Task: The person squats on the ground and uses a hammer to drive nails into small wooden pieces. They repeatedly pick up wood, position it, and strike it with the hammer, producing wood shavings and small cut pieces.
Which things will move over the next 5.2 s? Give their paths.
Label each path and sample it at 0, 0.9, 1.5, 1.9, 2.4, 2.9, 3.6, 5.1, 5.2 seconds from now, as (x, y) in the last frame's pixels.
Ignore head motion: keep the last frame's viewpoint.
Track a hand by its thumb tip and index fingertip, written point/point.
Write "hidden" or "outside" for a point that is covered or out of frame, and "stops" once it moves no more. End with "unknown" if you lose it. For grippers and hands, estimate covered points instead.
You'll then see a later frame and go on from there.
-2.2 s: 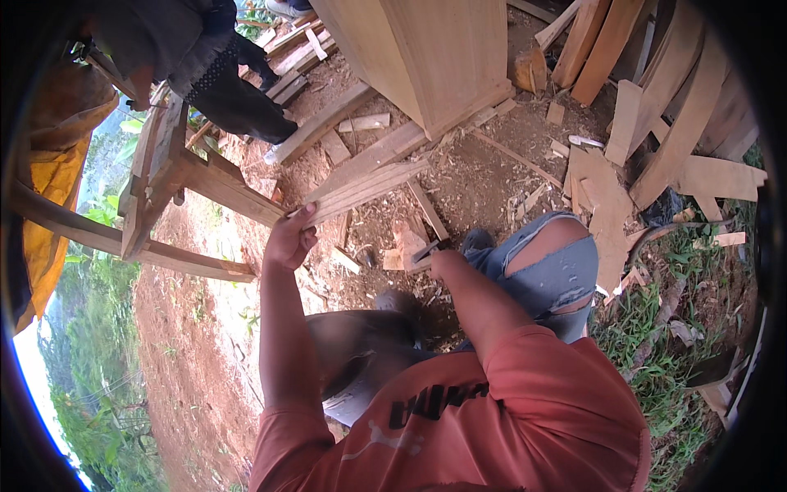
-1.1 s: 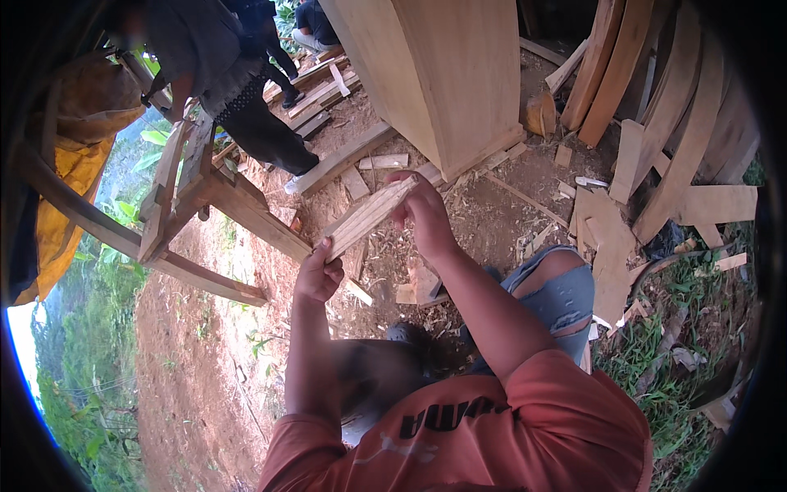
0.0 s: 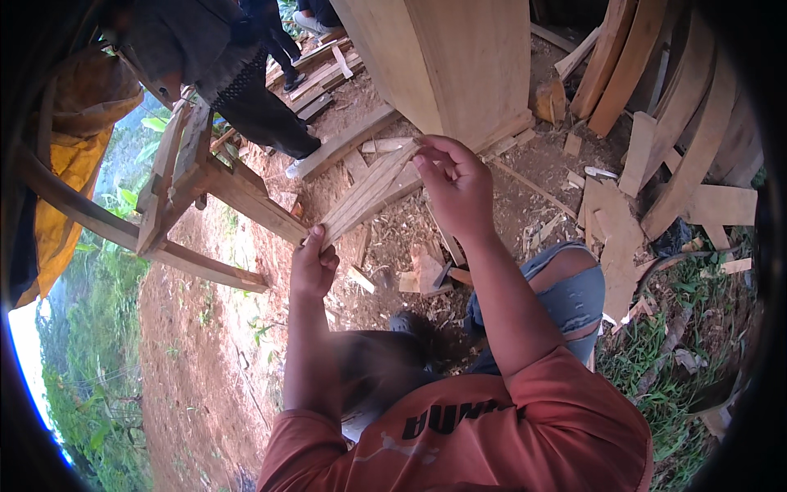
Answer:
tapered wooden handle: (366, 193) (388, 261) (395, 257) (393, 256) (393, 258) (393, 257) (401, 233) (441, 227) (432, 230)
hatchet with wooden handle: (457, 276) (451, 279) (430, 252) (422, 253) (427, 260) (444, 264) (461, 280) (461, 267) (461, 267)
left hand: (314, 225)/(321, 231) (388, 256)/(371, 260) (388, 257)/(375, 259) (386, 256)/(374, 258) (388, 255)/(375, 256) (384, 254)/(372, 256) (374, 228)/(370, 235) (409, 290)/(404, 290) (409, 291)/(402, 292)
right hand: (419, 157)/(418, 137) (457, 278)/(463, 275) (439, 267)/(444, 262) (431, 271)/(437, 264) (435, 272)/(443, 265) (443, 277)/(454, 273) (455, 270)/(463, 266) (439, 234)/(445, 232) (430, 238)/(437, 235)

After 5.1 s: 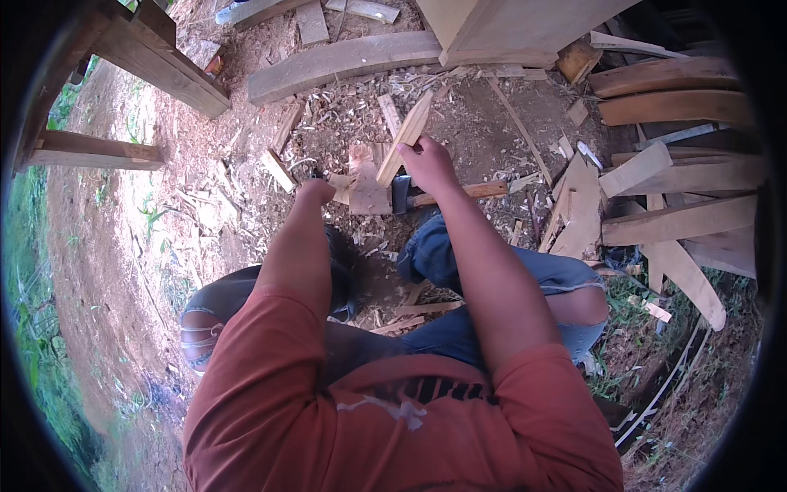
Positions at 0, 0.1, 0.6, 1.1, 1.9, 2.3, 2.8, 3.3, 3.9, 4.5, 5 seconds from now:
tapered wooden handle: (406, 135) (395, 137) (364, 131) (441, 86) (448, 198) (440, 210) (423, 230) (411, 238) (415, 261) (448, 232) (460, 235)
small dark metal hammer head: (316, 173) (316, 173) (316, 135) (318, 78) (279, 198) (297, 187) (256, 288) (253, 297) (289, 334) (334, 237) (332, 261)
left hand: (330, 191)/(322, 188) (330, 191)/(319, 189) (322, 186)/(314, 184) (331, 85)/(325, 83) (271, 184)/(260, 97) (299, 194)/(283, 130) (277, 249)/(255, 211) (279, 262)/(248, 229) (292, 300)/(278, 289) (331, 221)/(329, 162) (334, 204)/(344, 166)
right hand: (402, 146)/(408, 142) (389, 149)/(397, 145) (364, 145)/(374, 139) (444, 108)/(449, 96) (479, 258)/(480, 218) (475, 259)/(475, 221) (475, 263)/(472, 223) (471, 272)/(469, 231) (478, 283)/(481, 246) (459, 283)/(465, 219) (463, 287)/(457, 236)

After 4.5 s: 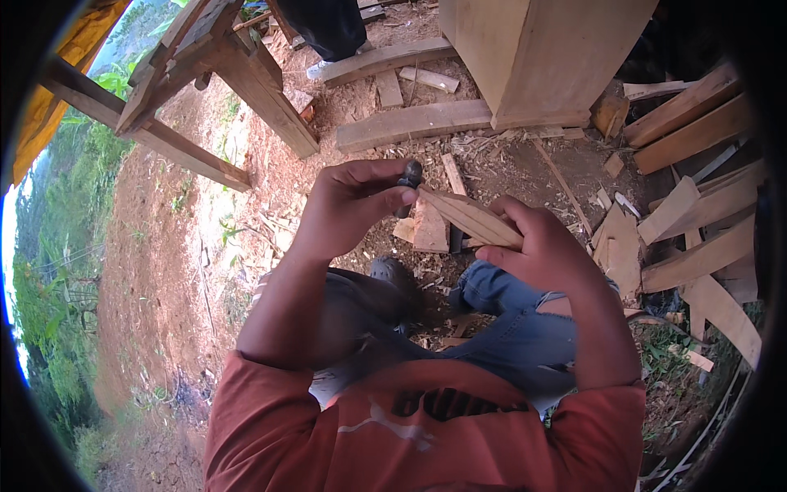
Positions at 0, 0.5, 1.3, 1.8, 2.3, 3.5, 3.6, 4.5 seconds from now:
tapered wooden handle: (477, 221) (487, 229) (487, 231) (491, 232) (488, 229) (481, 201) (482, 202) (487, 208)
small dark metal hammer head: (408, 186) (414, 195) (414, 200) (420, 200) (420, 195) (411, 178) (413, 179) (420, 184)
left hand: (406, 196)/(409, 167) (409, 186)/(417, 173) (410, 195)/(418, 178) (415, 196)/(423, 180) (414, 193)/(422, 173) (408, 184)/(410, 169) stops
right hand: (482, 254)/(490, 218) (486, 262)/(487, 234) (489, 261)/(499, 232) (492, 263)/(501, 232) (490, 257)/(499, 228) (489, 221)/(489, 185) (490, 224)/(487, 184) (499, 227)/(495, 188)

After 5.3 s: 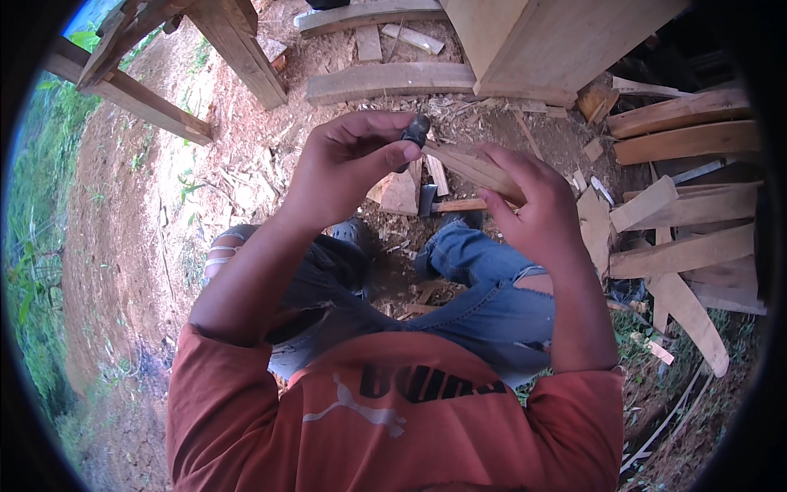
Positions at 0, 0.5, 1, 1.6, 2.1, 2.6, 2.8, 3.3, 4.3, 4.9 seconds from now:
tapered wooden handle: (480, 171) (481, 174) (475, 176) (476, 180) (485, 175) (493, 170) (505, 166) (504, 188) (419, 110) (390, 119)
small dark metal hammer head: (416, 134) (419, 136) (431, 137) (438, 140) (439, 140) (428, 164) (404, 195) stops
left hand: (408, 151)/(410, 122) (415, 153)/(416, 127) (424, 165)/(424, 131) (427, 167)/(427, 137) (427, 167)/(426, 137) (420, 179)/(423, 158) (402, 202)/(394, 200) (403, 203)/(400, 200) (397, 159)/(382, 146) (357, 152)/(348, 126)

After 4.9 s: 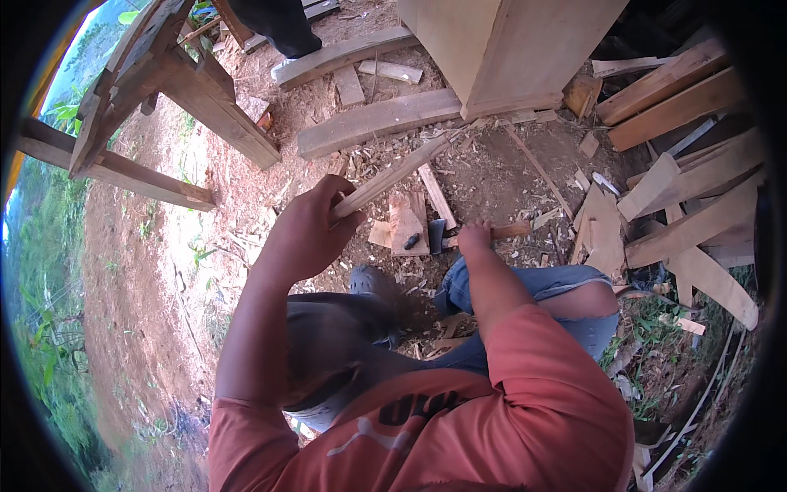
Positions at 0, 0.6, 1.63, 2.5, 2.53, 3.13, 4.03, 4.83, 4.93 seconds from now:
tapered wooden handle: (386, 180) (378, 156) (383, 223) stops
hatchet with wooden handle: (460, 239) (457, 185) (422, 219) (413, 213) (412, 212) (411, 213) (407, 213) (420, 216) (417, 205)
left hand: (359, 220)/(346, 194) (350, 189)/(340, 170) (366, 234)/(363, 229) (364, 227)/(361, 223) (364, 227)/(361, 223) (367, 222)/(358, 220) (364, 226)/(363, 220) stops
right hand: (465, 241)/(467, 232) (464, 202)/(473, 202) (423, 237)/(434, 236) (421, 230)/(427, 227) (421, 230)/(427, 227) (422, 229)/(429, 224) (419, 228)/(428, 225) (428, 231)/(437, 228) (425, 228)/(433, 225)

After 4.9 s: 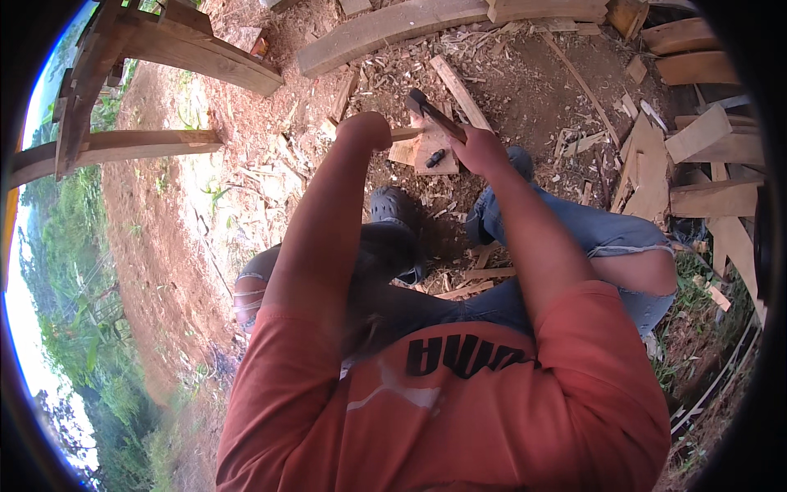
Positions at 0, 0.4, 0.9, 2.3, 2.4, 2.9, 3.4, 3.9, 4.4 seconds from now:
hatchet with wooden handle: (440, 119) (430, 125) (435, 135) (432, 121) stops

